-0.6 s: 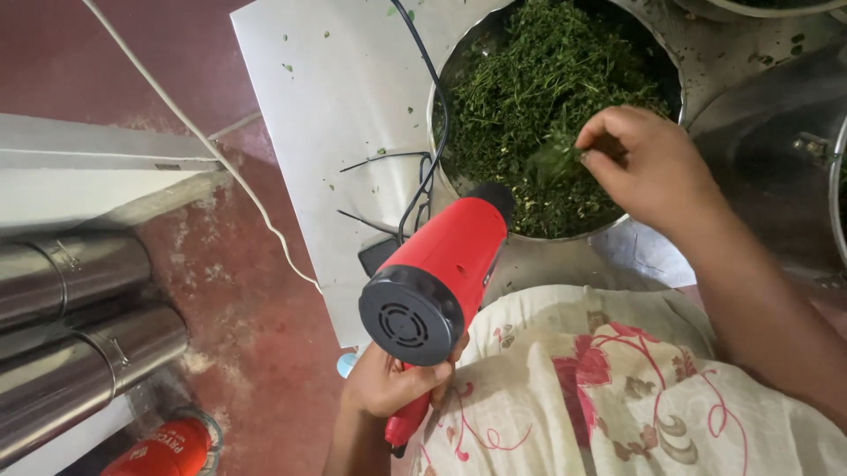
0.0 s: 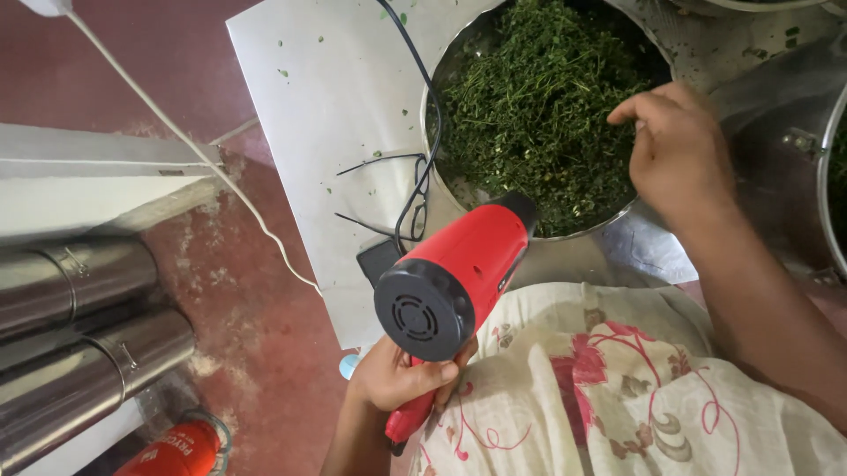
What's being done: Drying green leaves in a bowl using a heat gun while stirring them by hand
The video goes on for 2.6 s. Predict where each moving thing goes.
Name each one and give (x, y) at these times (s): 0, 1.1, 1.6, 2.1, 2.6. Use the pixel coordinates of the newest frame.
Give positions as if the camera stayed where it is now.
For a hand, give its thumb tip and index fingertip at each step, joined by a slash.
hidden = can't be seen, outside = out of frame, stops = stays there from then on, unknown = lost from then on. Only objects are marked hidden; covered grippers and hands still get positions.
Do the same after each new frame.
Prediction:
red and black heat gun (hair dryer): (453, 278) (426, 271) (419, 276) (416, 277) (424, 274)
left hand: (460, 371)/(461, 368) (444, 364)/(450, 352) (437, 369)/(436, 368) (435, 370)/(436, 362) (443, 366)/(444, 362)
right hand: (649, 125)/(616, 123) (575, 112)/(550, 90) (564, 134)/(554, 113) (598, 76)/(567, 46) (547, 117)/(533, 103)

